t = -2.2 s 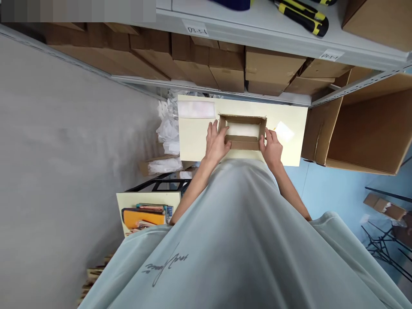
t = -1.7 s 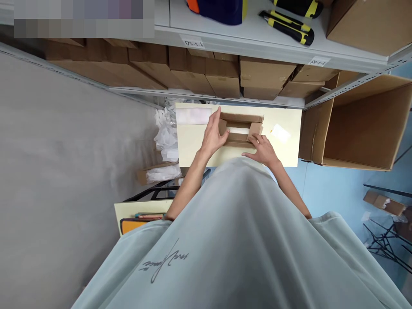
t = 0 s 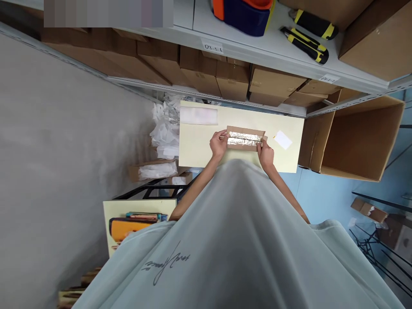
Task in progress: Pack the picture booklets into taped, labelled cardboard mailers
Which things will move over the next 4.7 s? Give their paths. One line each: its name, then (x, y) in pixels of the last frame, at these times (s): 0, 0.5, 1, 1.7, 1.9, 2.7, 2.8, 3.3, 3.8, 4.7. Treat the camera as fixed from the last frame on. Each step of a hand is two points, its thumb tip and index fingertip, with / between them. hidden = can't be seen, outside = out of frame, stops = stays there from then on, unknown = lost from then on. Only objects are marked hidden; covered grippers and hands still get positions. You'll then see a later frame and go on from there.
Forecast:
blue and orange tape dispenser: (243, 15) (243, 15) outside (240, 110) (243, 120) (242, 143) (248, 147) (249, 142) (246, 138) (248, 140)
left hand: (227, 135)/(227, 131) (229, 124)/(227, 115) (236, 31)/(240, 13) (231, 130)/(231, 122) (231, 138)/(231, 130) (226, 133)/(222, 133) (228, 135)/(224, 136) (220, 136)/(220, 138) (222, 133)/(221, 136) (221, 136)/(225, 131)
right hand: (258, 143)/(260, 140) (263, 133)/(266, 126) (248, 22)/outside (231, 126)/(230, 118) (233, 133)/(231, 128) unknown

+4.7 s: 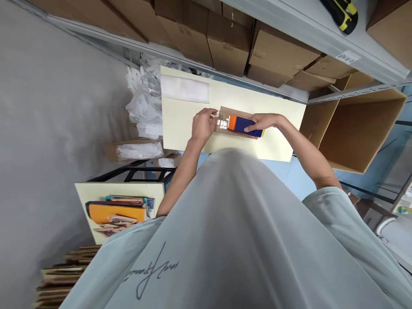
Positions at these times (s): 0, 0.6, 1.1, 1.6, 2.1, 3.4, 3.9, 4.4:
small brown cardboard mailer box: (238, 122) (238, 124) (236, 124) (241, 125) (246, 125) (241, 126) stops
blue and orange tape dispenser: (245, 126) (245, 128) (245, 127) (245, 129) (291, 136) outside outside outside
left hand: (214, 118)/(219, 113) (218, 115)/(222, 104) (219, 113)/(224, 106) (228, 108)/(229, 109) (228, 109)/(226, 109) outside (215, 104)/(212, 100) (236, 122)/(223, 120)
right hand: (241, 136)/(245, 133) (238, 139)/(250, 136) (241, 136)/(251, 134) (240, 139)/(247, 136) (287, 140)/(293, 140) outside (276, 83)/(283, 61) (248, 125)/(257, 122)

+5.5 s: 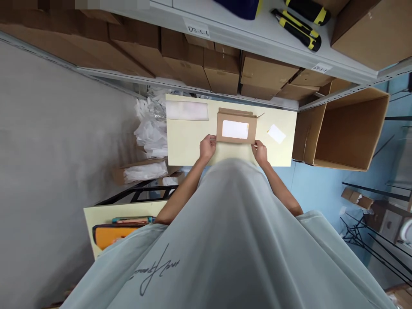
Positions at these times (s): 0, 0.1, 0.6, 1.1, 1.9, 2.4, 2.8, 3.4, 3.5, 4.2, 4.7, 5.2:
small brown cardboard mailer box: (236, 128) (237, 127) (236, 124) (238, 127) (236, 130) (237, 128) (245, 133) (245, 133) (245, 133) (236, 130) stops
booklet in white protective sleeve: (187, 110) (187, 110) (187, 110) (187, 110) (187, 110) (187, 110) (182, 110) (181, 122) (180, 126) (250, 111) (231, 124) (229, 135)
left hand: (214, 142)/(217, 139) (212, 141)/(216, 138) (219, 124)/(216, 120) (218, 132)/(216, 127) (224, 147)/(230, 150) (229, 148)/(227, 143) (188, 121)/(187, 122) (185, 126)/(183, 129) (182, 128)/(179, 129) (230, 144)/(233, 140) (228, 149)/(234, 150) (228, 149)/(233, 150)
right hand: (249, 143)/(251, 142) (246, 145)/(251, 141) (252, 127)/(253, 129) (261, 134)/(261, 135) (252, 116)/(249, 111) (252, 106)/(253, 101) (189, 112)/(191, 108) (192, 120)/(190, 119) (189, 127)/(188, 127) (267, 118)/(261, 111) (247, 128)/(240, 123) (242, 134)/(238, 134)

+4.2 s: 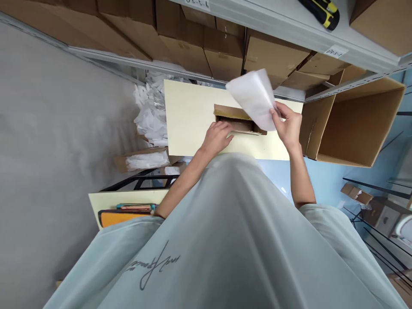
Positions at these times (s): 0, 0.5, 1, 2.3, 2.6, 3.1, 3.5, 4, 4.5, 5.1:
small brown cardboard mailer box: (238, 121) (239, 124) (239, 123) (241, 119) (239, 115) (237, 118) (235, 118) (228, 119) stops
blue and orange tape dispenser: outside outside outside outside outside outside outside outside (235, 43) (234, 122)
booklet in white protective sleeve: (254, 100) (232, 114) (231, 126) (238, 121) (238, 121) hidden hidden hidden hidden hidden
left hand: (231, 135)/(235, 131) (229, 141)/(235, 142) (229, 141)/(234, 141) (224, 111)/(226, 104) (224, 98)/(222, 96) (221, 119)/(224, 120) (220, 117)/(225, 119) outside (225, 87)/(223, 78) (207, 113)/(206, 102)
right hand: (272, 109)/(265, 100) (249, 119)/(242, 113) (244, 125)/(240, 125) (264, 126)/(261, 119) (247, 129)/(250, 120) (253, 120)/(253, 115) (254, 118)/(252, 115) outside (227, 62)/(229, 53) (229, 135)/(231, 124)

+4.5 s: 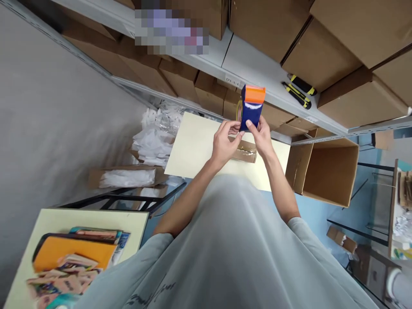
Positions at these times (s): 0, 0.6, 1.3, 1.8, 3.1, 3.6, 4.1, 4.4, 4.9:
small brown cardboard mailer box: (245, 152) (245, 152) (245, 152) (245, 152) (236, 147) (239, 149) stops
blue and orange tape dispenser: (252, 108) (241, 152) (242, 160) (249, 159) (241, 149) (241, 151) (272, 160) (273, 161) (262, 159)
left hand: (241, 130)/(240, 124) (227, 144)/(226, 137) (233, 146)/(227, 149) (221, 141)/(217, 147) (221, 144)/(218, 144) (240, 158)/(232, 136) (241, 154)/(231, 141) (240, 155)/(231, 139) (238, 154)/(228, 138)
right hand: (246, 117)/(246, 111) (238, 162)/(238, 154) (243, 170)/(244, 164) (247, 164)/(253, 164) (237, 151)/(244, 150) (238, 154)/(243, 153) (271, 163)/(275, 165) (270, 166)/(274, 165) (263, 163)/(264, 162)

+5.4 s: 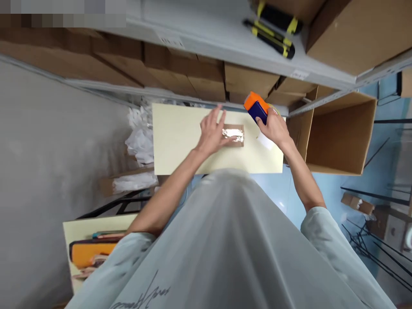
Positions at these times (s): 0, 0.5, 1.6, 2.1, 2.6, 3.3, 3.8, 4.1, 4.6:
small brown cardboard mailer box: (229, 136) (229, 136) (223, 134) (222, 135) (216, 136) (205, 136) stops
blue and orange tape dispenser: (258, 109) (197, 3) hidden (217, 23) (217, 23) (217, 23) outside (211, 61) (232, 146)
left hand: (237, 137)/(225, 111) (217, 66)/(212, 26) unknown
right hand: (255, 118)/(262, 112) (207, 22)/(209, 9) (234, 133)/(246, 129) (243, 136)/(242, 134) (237, 151)/(235, 147) (235, 112)/(239, 99) (203, 10)/outside (202, 85)/(209, 79) (229, 161)/(227, 161)

